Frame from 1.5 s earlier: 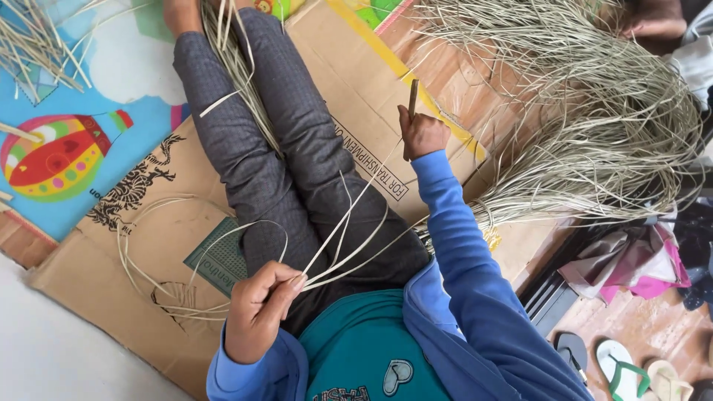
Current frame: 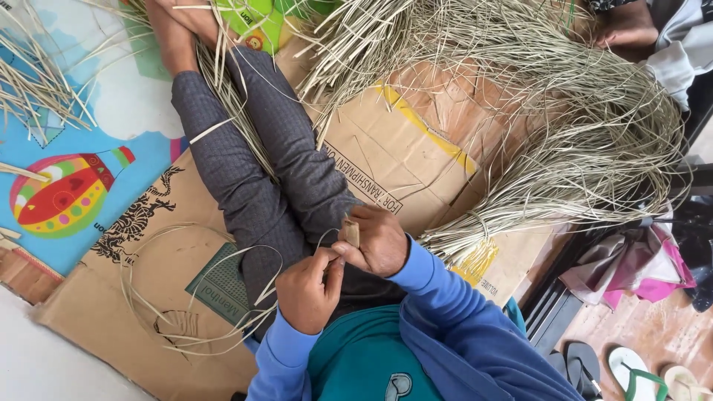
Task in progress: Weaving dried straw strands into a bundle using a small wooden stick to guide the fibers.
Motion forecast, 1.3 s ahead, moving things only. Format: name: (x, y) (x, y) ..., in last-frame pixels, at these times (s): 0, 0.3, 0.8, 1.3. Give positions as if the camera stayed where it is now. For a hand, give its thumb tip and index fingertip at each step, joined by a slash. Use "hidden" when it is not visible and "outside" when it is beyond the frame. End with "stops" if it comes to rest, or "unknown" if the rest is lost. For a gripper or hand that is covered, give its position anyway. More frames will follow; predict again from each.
small flat wooden stick: (351, 234) (337, 193) (392, 120) (483, 154)
small bunch of looped straw strands: (276, 299) (274, 301) (294, 326) (260, 261)
left hand: (335, 261)/(335, 257) (335, 268)/(335, 269) (290, 339)/(288, 343) (248, 281)/(246, 276)
right hand: (332, 244)/(347, 241) (327, 198)/(345, 206) (384, 123)/(397, 144) (480, 136)/(457, 150)

